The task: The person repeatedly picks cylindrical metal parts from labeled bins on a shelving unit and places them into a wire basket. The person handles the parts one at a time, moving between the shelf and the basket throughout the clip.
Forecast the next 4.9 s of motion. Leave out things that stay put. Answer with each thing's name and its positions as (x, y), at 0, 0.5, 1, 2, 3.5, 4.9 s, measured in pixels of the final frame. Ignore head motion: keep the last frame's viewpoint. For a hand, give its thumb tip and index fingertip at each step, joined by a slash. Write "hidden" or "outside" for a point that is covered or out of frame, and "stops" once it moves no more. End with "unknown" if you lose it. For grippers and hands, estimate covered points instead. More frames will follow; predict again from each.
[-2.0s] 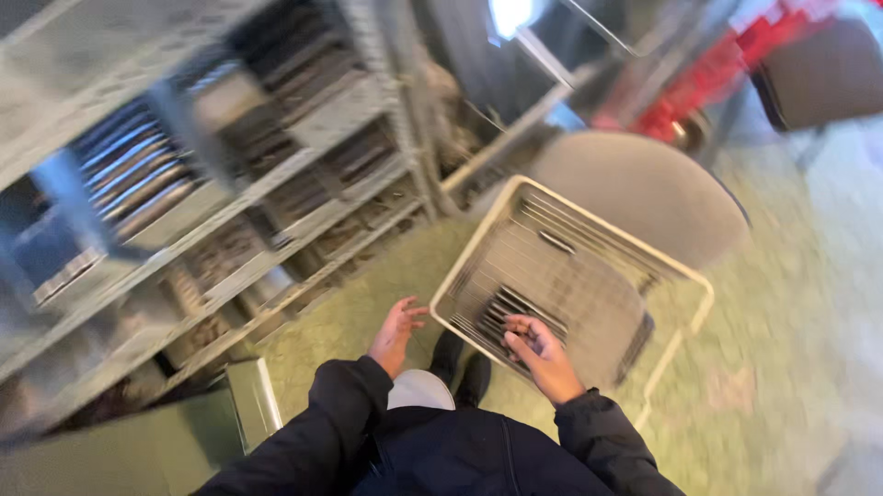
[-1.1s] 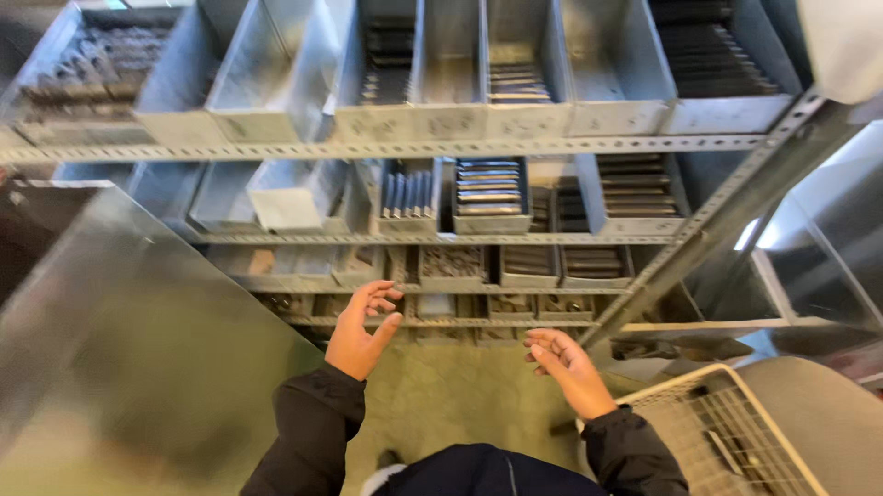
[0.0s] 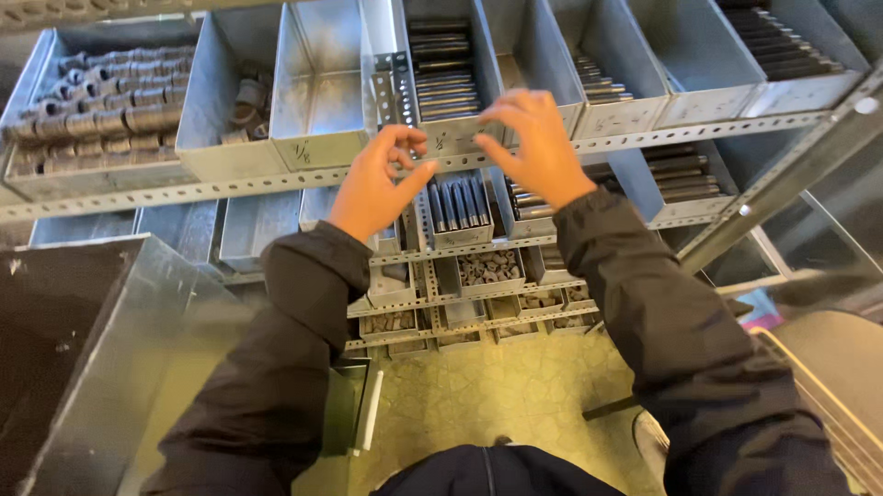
dark threaded metal pipe: hidden hidden hidden hidden (466, 248) (637, 420)
left hand: (433, 164)/(426, 141) (415, 95)/(420, 82) (431, 41)/(433, 36) (417, 41)/(417, 49) (436, 272)/(433, 242) (604, 410)/(599, 391)
right hand: (475, 138)/(480, 124) (449, 156)/(475, 116) (446, 158)/(466, 112) (447, 167)/(470, 121) (506, 257)/(497, 232) (675, 448)/(666, 429)

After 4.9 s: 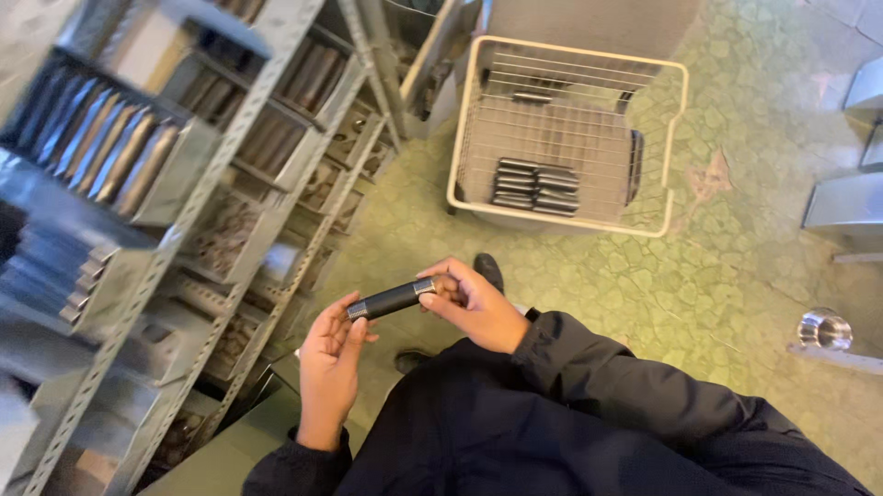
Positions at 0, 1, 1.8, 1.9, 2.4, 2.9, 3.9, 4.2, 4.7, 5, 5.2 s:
dark threaded metal pipe: (392, 299) (500, 205) (502, 205) (503, 205) (510, 193) hidden hidden hidden hidden hidden hidden
left hand: (363, 321)/(356, 294) (485, 202)/(478, 198) (486, 194)/(478, 195) (486, 196)/(477, 194) (501, 194)/(487, 185) (476, 186)/(446, 172) outside outside outside outside outside
right hand: (428, 299)/(418, 280) (527, 214)/(525, 207) (553, 203)/(552, 200) (555, 202)/(554, 199) (555, 202)/(555, 195) (514, 156)/(504, 126) (107, 384)/(44, 316) outside outside outside outside

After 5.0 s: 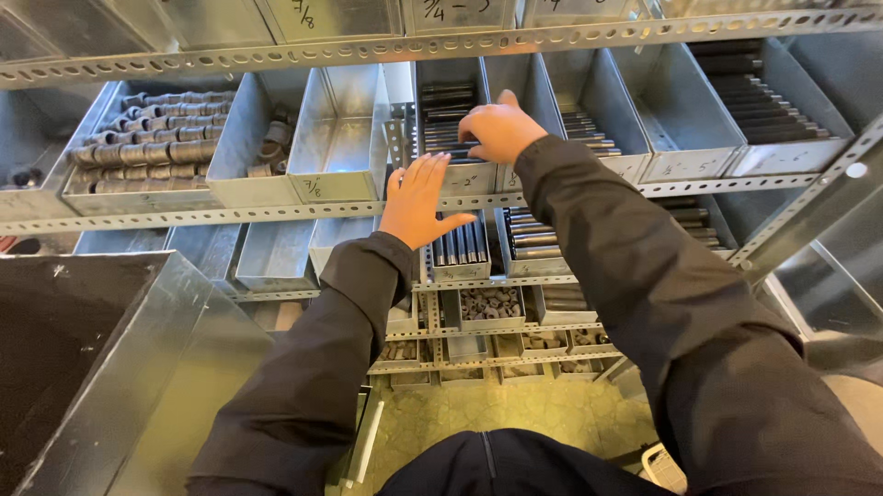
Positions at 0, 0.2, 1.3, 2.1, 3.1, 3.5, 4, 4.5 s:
dark threaded metal pipe: hidden hidden hidden hidden (469, 189) (465, 325) (459, 393) (523, 453)
left hand: (474, 215)/(449, 157) (468, 216)/(446, 157) (465, 213)/(439, 160) (467, 215)/(441, 155) (456, 213)/(448, 194) (436, 350)/(434, 329) (427, 410)/(429, 393) (491, 451)/(492, 445)
right hand: (471, 156)/(466, 141) (469, 159)/(464, 151) (429, 165)/(434, 169) (428, 162)/(433, 158) (510, 170)/(501, 157) (506, 326)/(498, 308) (495, 396)/(492, 378) (570, 463)/(566, 454)

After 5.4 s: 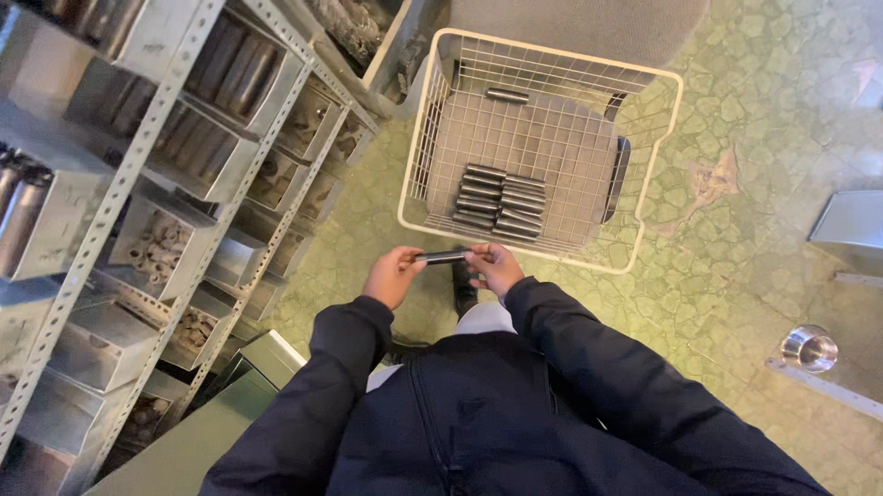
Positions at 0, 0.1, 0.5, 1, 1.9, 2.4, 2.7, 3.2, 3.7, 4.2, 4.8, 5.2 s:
dark threaded metal pipe: (441, 256) (449, 250) (462, 228) (473, 218) (470, 218) hidden hidden hidden hidden hidden hidden hidden
left hand: (423, 263)/(420, 252) (434, 253)/(429, 245) (448, 229)/(443, 223) (459, 219)/(454, 214) (456, 221)/(445, 203) (411, 262)/(394, 239) (292, 336)/(255, 306) outside outside outside outside outside
right hand: (466, 255)/(471, 249) (472, 248)/(476, 244) (475, 240)/(485, 234) (510, 242)/(507, 242) (506, 237)/(503, 236) (464, 218)/(460, 207) (345, 262)/(333, 234) outside outside outside outside outside

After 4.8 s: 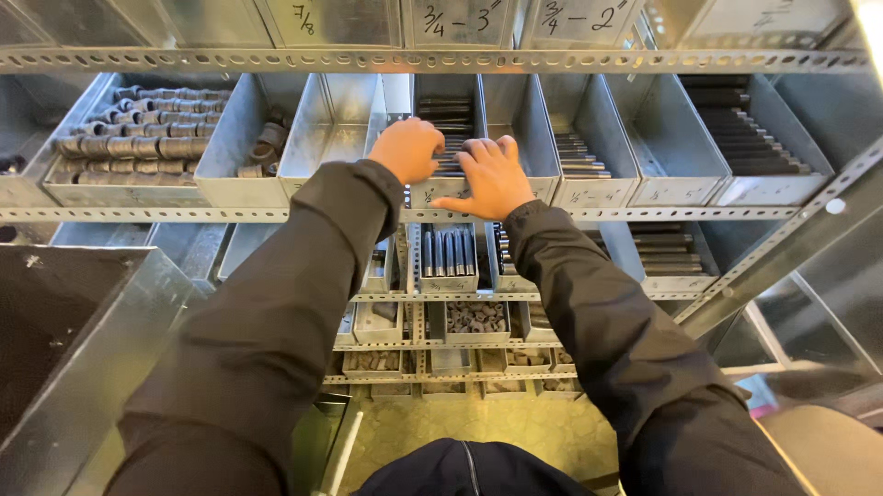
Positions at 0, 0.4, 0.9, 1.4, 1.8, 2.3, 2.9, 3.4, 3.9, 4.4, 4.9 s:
dark threaded metal pipe: hidden hidden hidden hidden (448, 157) (451, 139) (437, 260) (465, 348) (530, 450) outside outside
left hand: (436, 162)/(435, 153) (431, 148)/(427, 150) (424, 152)/(423, 157) (420, 156)/(422, 160) (432, 161)/(442, 134) (432, 146)/(421, 125) (412, 274)/(396, 250) (427, 358)/(430, 334) (492, 436)/(502, 417) (590, 488)/(595, 478) outside
right hand: (438, 205)/(460, 160) (439, 218)/(458, 152) (439, 219)/(459, 155) (439, 216)/(460, 155) (438, 216)/(463, 153) (452, 173)/(476, 118) (476, 266)/(476, 243) (499, 362)/(500, 345) (554, 483)/(564, 469) outside outside

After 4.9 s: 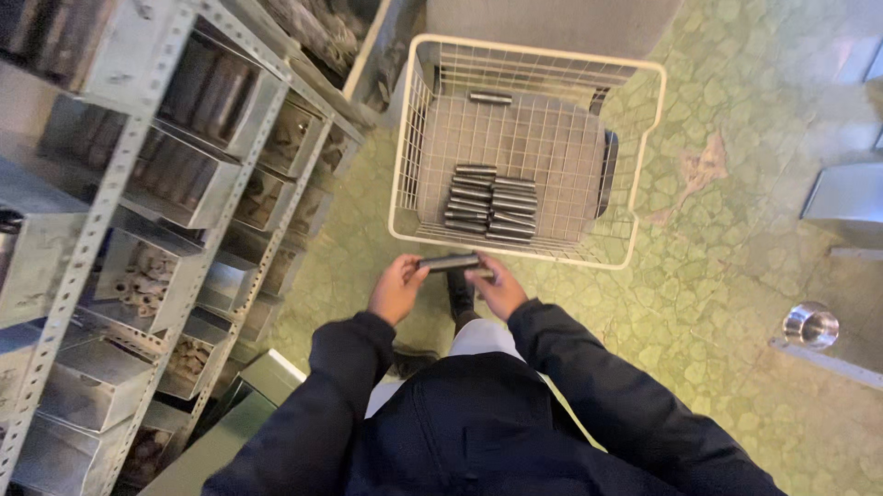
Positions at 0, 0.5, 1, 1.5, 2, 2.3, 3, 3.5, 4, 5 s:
dark threaded metal pipe: (448, 262) (500, 232) (508, 223) (509, 224) (476, 176) hidden hidden hidden hidden hidden
left hand: (426, 267)/(421, 260) (490, 247)/(472, 229) (497, 238)/(484, 215) (497, 235)/(484, 216) (464, 192)/(438, 177) (444, 264)/(423, 240) outside outside outside outside
right hand: (468, 274)/(475, 254) (515, 238)/(525, 228) (515, 234)/(528, 221) (517, 234)/(530, 222) (493, 181)/(507, 150) (489, 238)/(500, 204) (52, 485)/(5, 444) outside outside outside

